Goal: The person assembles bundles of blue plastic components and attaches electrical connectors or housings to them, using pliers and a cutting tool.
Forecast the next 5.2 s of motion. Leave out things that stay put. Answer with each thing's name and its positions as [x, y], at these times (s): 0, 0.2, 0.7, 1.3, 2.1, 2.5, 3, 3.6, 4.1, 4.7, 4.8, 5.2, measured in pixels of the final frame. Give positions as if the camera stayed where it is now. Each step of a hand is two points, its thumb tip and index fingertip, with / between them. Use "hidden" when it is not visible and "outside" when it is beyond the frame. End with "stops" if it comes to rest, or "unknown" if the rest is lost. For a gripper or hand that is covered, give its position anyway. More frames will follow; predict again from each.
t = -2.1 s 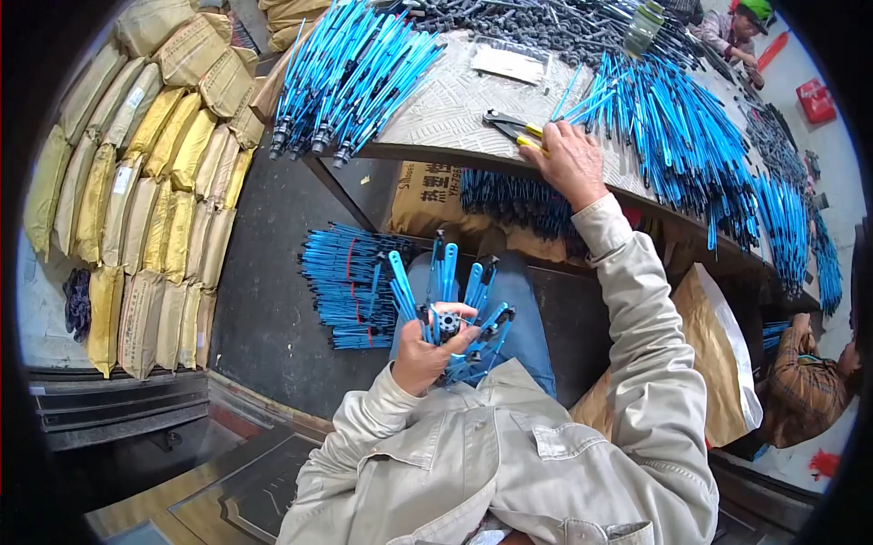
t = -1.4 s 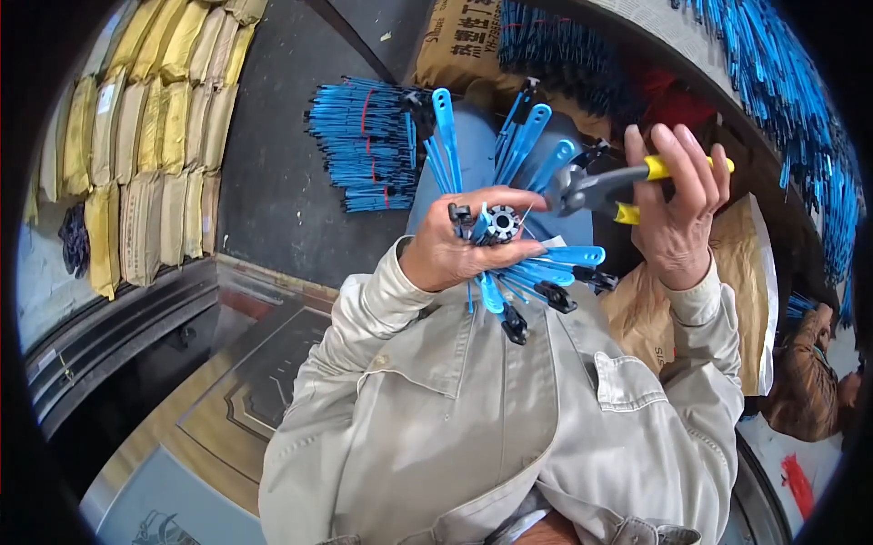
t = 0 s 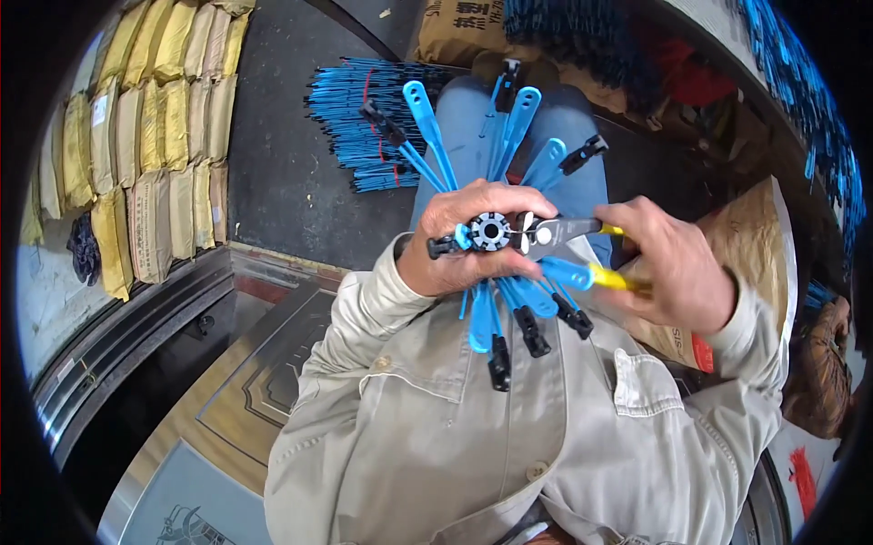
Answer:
yellow-handled cutting pliers: [580, 241] [592, 262] [595, 266] [572, 221] [574, 272] [572, 271] [591, 248] [586, 236] [591, 217] [612, 241] [613, 241] [600, 224]
blue umbrella rib assembly: [491, 230] [499, 229] [497, 229] [490, 224] [505, 219] [502, 222] [498, 233] [503, 237] [506, 227] [510, 235] [511, 236] [501, 202]
left hand: [539, 290]/[554, 209] [539, 289]/[551, 218] [532, 291]/[551, 217] [540, 273]/[532, 200] [521, 299]/[545, 223] [520, 295]/[540, 225] [528, 301]/[539, 223] [541, 295]/[542, 213] [550, 273]/[541, 206] [528, 302]/[540, 242] [527, 302]/[540, 242] [538, 256]/[534, 199]
right hand: [605, 290]/[601, 226] [624, 304]/[602, 243] [620, 292]/[609, 217] [629, 257]/[601, 212] [623, 305]/[619, 334] [613, 312]/[610, 327] [618, 282]/[610, 249] [610, 271]/[598, 237] [613, 246]/[631, 230] [654, 289]/[666, 253] [654, 290]/[665, 253] [628, 262]/[639, 232]

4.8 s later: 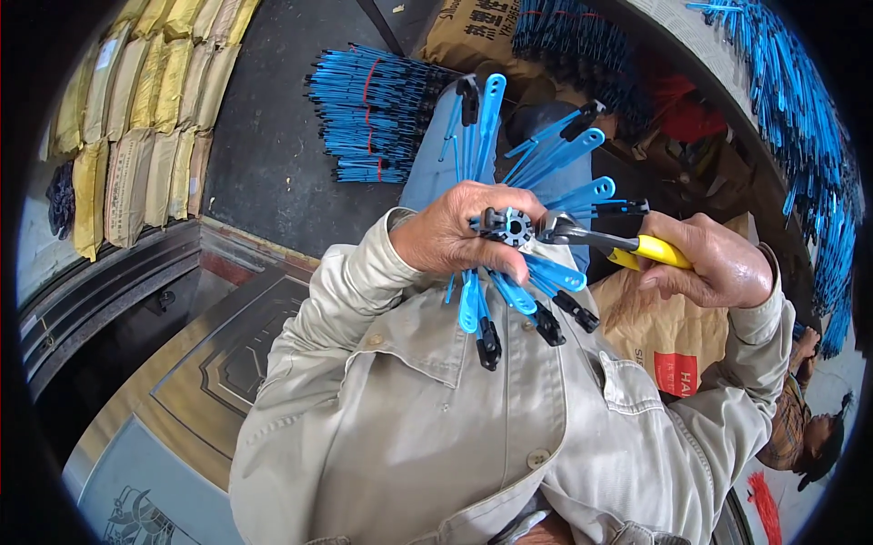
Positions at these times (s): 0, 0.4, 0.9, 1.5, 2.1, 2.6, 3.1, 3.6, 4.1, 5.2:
yellow-handled cutting pliers: [607, 243] [595, 226] [696, 72] [676, 6] [680, 16] stops
blue umbrella rib assembly: [513, 226] [507, 194] [455, 104] hidden hidden hidden hidden hidden hidden hidden
left hand: [523, 290]/[538, 237] [538, 247]/[537, 197] [472, 118]/[473, 93] unknown
right hand: [641, 291]/[652, 260] [616, 265]/[629, 240] [683, 116]/[703, 106] [688, 40]/[709, 35] [762, 71]/[771, 54] unknown

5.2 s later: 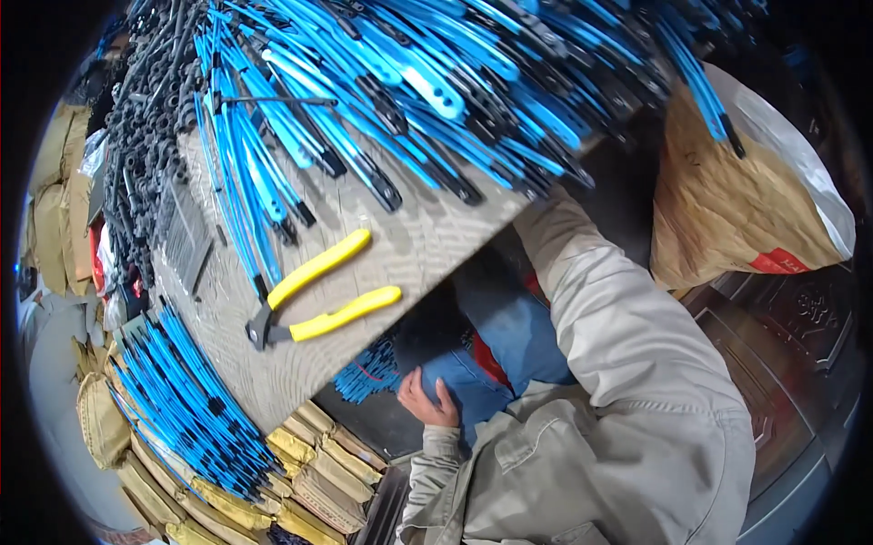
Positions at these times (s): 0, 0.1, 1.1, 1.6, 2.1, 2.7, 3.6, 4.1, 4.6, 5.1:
red plastic tie strap: hidden hidden [524, 355] [477, 507] [356, 495] [315, 516] [263, 447] [171, 395] [200, 417] [166, 356]
left hand: [439, 380]/[418, 369] [440, 383]/[420, 372] [513, 380]/[509, 371] [492, 478]/[486, 466] [359, 492]/[356, 483] [326, 503]/[319, 495] [275, 462]/[270, 445] [213, 424]/[219, 415] [218, 452]/[230, 441] [202, 403]/[216, 402]
right hand: [494, 145]/[489, 139] [488, 154]/[483, 150] [542, 454]/[541, 451] outside outside/[426, 537] [288, 542]/[296, 538] [167, 424]/[173, 410] [111, 370]/[111, 348] [157, 352]/[166, 337] [145, 294]/[160, 268]

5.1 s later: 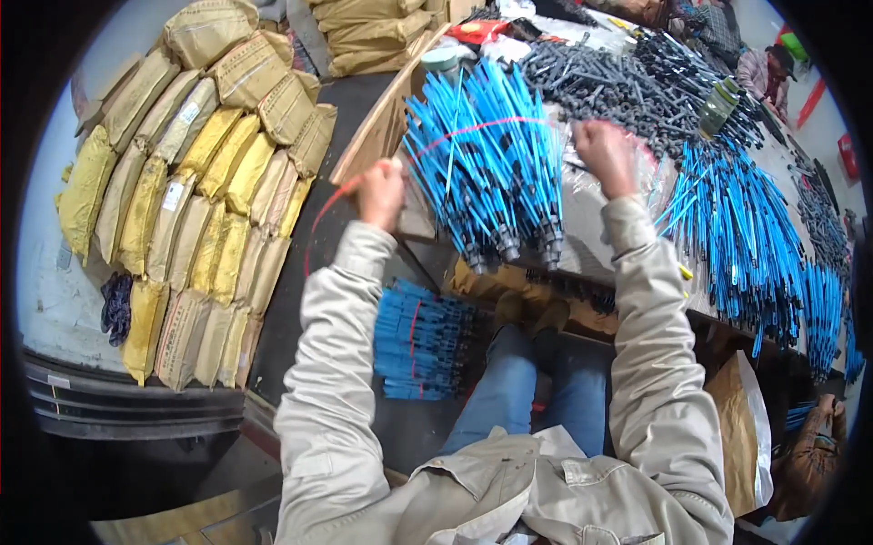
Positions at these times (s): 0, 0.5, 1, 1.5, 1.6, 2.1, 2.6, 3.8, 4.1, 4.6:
bundle of blue rib assemblies: [484, 157] [499, 167] [588, 92] [539, 104] [534, 109] [443, 423] [472, 506] [462, 467] stops
red plastic tie strap: [484, 125] [497, 141] [541, 184] [518, 183] [510, 191] [599, 317] [554, 401] [514, 359] [486, 362] [509, 341]
left hand: [394, 159]/[398, 176] [439, 167]/[454, 176] [425, 83]/[458, 81] [431, 111]/[440, 95] [415, 106]/[426, 89] [380, 268]/[412, 249] [475, 438]/[509, 430] [468, 384]/[491, 377] [461, 364]/[476, 368] [496, 382]/[504, 382]
right hand: [576, 127]/[582, 137] [537, 173]/[534, 179] [622, 107]/[598, 96] [578, 109]/[564, 99] [583, 107]/[564, 99] [570, 325]/[531, 324] [524, 415]/[503, 424] [509, 374]/[492, 386] [492, 395]/[477, 400] [498, 379]/[488, 375]

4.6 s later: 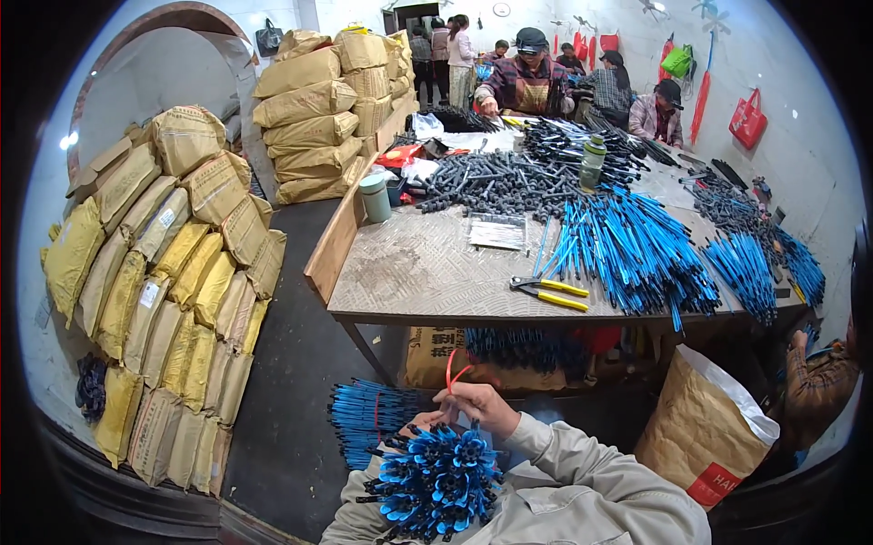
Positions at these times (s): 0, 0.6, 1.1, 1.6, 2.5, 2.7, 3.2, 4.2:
bundle of blue rib assemblies: [436, 480] [438, 476] [439, 468] [438, 467] [447, 463] stops
red plastic tie strap: [452, 379] [405, 398] [462, 380] [482, 352] [523, 375] [525, 394] [448, 396] [412, 382]
left hand: [452, 421]/[459, 422] [488, 389]/[494, 389] [457, 428]/[467, 430] [457, 430]/[466, 423] [464, 418]/[461, 419] [462, 420]/[449, 417] [432, 439]/[415, 432] [420, 389]/[435, 403]
right hand: [447, 401]/[440, 404] [418, 409]/[411, 416] [481, 404]/[480, 406] [473, 371]/[458, 370] [508, 397]/[491, 398] [511, 412]/[495, 416] [477, 393]/[465, 383] [485, 391]/[474, 398]

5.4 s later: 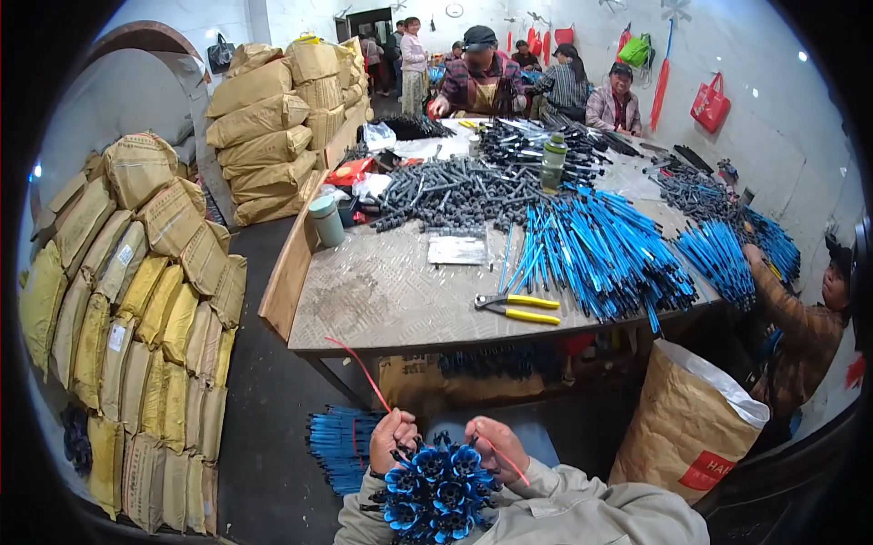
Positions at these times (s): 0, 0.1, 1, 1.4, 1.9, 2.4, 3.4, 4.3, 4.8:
bundle of blue rib assemblies: [436, 490] [438, 488] [452, 476] [438, 471] [395, 453] [440, 448] [476, 485] stops
red plastic tie strap: [382, 399] [379, 402] [361, 444] [350, 452] [312, 441] [454, 470] [485, 474] [484, 489] [485, 489]
left hand: [391, 409]/[409, 419] [389, 413]/[406, 423] [383, 459]/[397, 463] [377, 468]/[387, 470] [390, 456]/[398, 457] [430, 460]/[437, 460] [501, 507]/[509, 496] [488, 461]/[480, 463] [482, 460]/[478, 460]
right hand: [480, 422]/[471, 435] [488, 421]/[478, 434] [503, 445]/[497, 458] [488, 452]/[484, 465] [457, 440]/[450, 452] [442, 426]/[444, 424] [456, 470]/[451, 474] [453, 450]/[457, 456] [477, 416]/[473, 423]

